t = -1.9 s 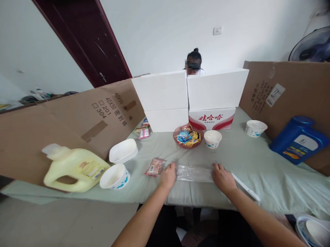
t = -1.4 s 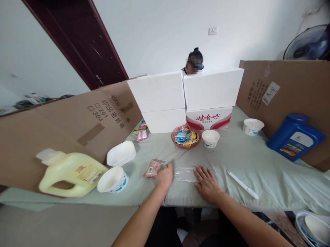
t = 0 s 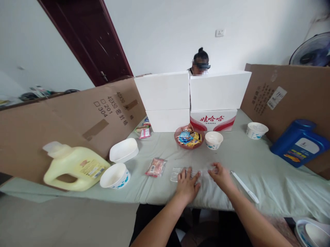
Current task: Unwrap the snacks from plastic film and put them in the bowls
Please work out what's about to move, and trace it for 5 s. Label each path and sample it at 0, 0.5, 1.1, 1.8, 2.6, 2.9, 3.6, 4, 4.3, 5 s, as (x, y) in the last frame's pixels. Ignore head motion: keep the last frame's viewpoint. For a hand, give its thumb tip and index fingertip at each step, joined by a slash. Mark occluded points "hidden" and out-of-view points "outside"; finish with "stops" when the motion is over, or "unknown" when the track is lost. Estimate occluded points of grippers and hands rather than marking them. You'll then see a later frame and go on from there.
clear plastic film: (201, 175) (191, 171) (183, 173) (183, 175) (199, 190) (201, 192) (194, 179) (196, 180) (194, 179) (194, 176)
left hand: (199, 184)/(200, 173) (199, 185)/(199, 173) (186, 175)/(184, 169) (175, 173)/(174, 167) (196, 180)/(202, 175) (197, 184)/(202, 174) (189, 175)/(191, 167) (192, 180)/(195, 170) (192, 179)/(193, 168) (192, 176)/(189, 168)
right hand: (209, 170)/(210, 166) (203, 169)/(198, 161) (191, 171)/(187, 170) (188, 172)/(187, 169) (212, 198)/(199, 184) (212, 196)/(200, 189) (199, 176)/(199, 178) (198, 175)/(198, 171) (197, 176)/(195, 174) (202, 166)/(198, 166)

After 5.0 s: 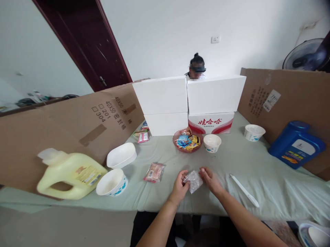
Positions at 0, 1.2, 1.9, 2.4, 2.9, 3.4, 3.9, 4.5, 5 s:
clear plastic film: (193, 180) (210, 140) hidden hidden hidden hidden hidden hidden hidden
clear plastic film wrapper: (155, 172) (155, 172) (155, 172) (158, 170) (177, 176) (201, 183) (204, 181) stops
red and brown snack packet: (154, 172) (154, 172) (154, 172) (157, 170) (177, 176) (202, 184) (204, 182) stops
white pen-shaped cutter: (245, 191) (245, 191) (245, 191) (245, 191) (245, 191) (245, 191) (246, 190) (214, 187) (248, 194)
left hand: (191, 181)/(188, 172) (185, 175)/(185, 175) (186, 177)/(187, 177) (164, 176)/(156, 166) unknown
right hand: (201, 169)/(197, 170) (210, 140)/(210, 139) (212, 147)/(208, 147) (199, 186)/(196, 187) (198, 187)/(195, 187) (203, 183)/(205, 179) (238, 185)/(240, 181) (214, 189)/(204, 184) (246, 192)/(239, 189)

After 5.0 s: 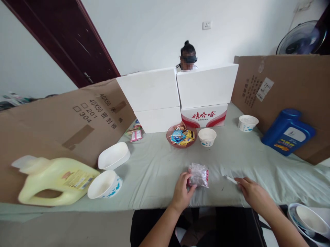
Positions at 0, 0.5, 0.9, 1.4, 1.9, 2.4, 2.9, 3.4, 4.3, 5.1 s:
clear plastic film wrapper: (198, 175) (197, 175) (210, 176) (202, 175) (200, 175) (201, 178) (200, 177) (201, 176) (198, 183) (194, 188)
red and brown snack packet: (199, 176) (197, 176) (199, 178) (198, 179) (199, 180) (200, 194) (199, 181) (197, 181) (201, 182) (201, 185)
white pen-shaped cutter: (241, 185) (247, 190) stops
left hand: (193, 185)/(192, 176) (193, 185)/(194, 177) (185, 179)/(185, 181) (183, 187)/(185, 186) (191, 184)/(193, 171) (185, 201)/(191, 202) (187, 183)/(189, 185) (192, 174)/(187, 173) (191, 203)/(189, 200) (194, 182)/(192, 175)
right hand: (240, 183)/(234, 180) (203, 187)/(198, 177) (230, 178)/(231, 174) (208, 183)/(204, 179) (211, 176)/(207, 173) (218, 191)/(204, 185) (209, 172)/(204, 174) (206, 181)/(205, 181) (209, 174)/(206, 175) (208, 177)/(205, 174)

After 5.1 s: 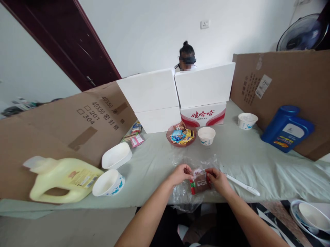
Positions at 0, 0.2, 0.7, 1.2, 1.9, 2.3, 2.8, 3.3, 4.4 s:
clear plastic film wrapper: (193, 185) (191, 189) (192, 184) (190, 179) (196, 185) (197, 181) (194, 175) (193, 174) (196, 175)
red and brown snack packet: (200, 183) (200, 183) (191, 164) (179, 132) stops
left hand: (194, 179)/(192, 173) (193, 180)/(190, 176) (187, 163)/(182, 161) (178, 131)/(174, 132) (176, 225)/(183, 205) (172, 190)/(174, 190) (172, 172)/(174, 173) unknown
right hand: (208, 174)/(204, 172) (208, 174)/(205, 172) (208, 170)/(206, 172) (208, 171)/(206, 172) (215, 212)/(206, 193) (224, 195)/(220, 195) (212, 169)/(211, 173) (212, 170)/(212, 168) (201, 177)/(199, 167)

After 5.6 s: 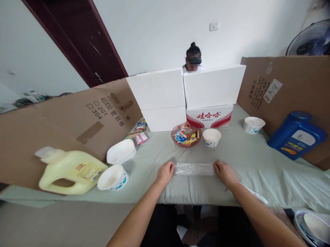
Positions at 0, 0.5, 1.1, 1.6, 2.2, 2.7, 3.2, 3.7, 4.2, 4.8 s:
clear plastic film wrapper: (194, 169) (197, 169) (197, 168) (201, 168) (191, 171) (187, 172) (187, 172) (191, 175) stops
left hand: (173, 167)/(174, 168) (186, 170)/(187, 165) (186, 175)/(180, 163) (194, 180)/(196, 173) (191, 167)/(192, 167) (179, 168)/(180, 163) (178, 171)/(180, 165) (193, 189)/(196, 186) (187, 173)/(189, 175) (186, 172)/(188, 169)
right hand: (215, 165)/(214, 167) (206, 165)/(206, 161) (214, 165)/(214, 158) (222, 163)/(220, 164) (194, 162)/(193, 158) (195, 173)/(192, 167) (195, 172)/(192, 166) (202, 192)/(196, 173) (198, 178)/(198, 181) (194, 176)/(189, 171)

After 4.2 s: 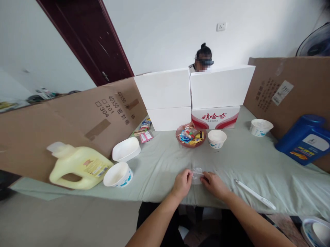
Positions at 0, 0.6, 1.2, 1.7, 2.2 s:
clear plastic film wrapper: (197, 176) (194, 176) (198, 178) (214, 140) (215, 137)
left hand: (192, 174)/(193, 176) (191, 173)/(192, 169) (192, 173)/(194, 174) (189, 171)/(189, 168) (192, 172)/(192, 172)
right hand: (202, 179)/(203, 182) (198, 176)/(194, 172) (199, 175)/(201, 165) (218, 143)/(215, 145) (215, 137)/(217, 141)

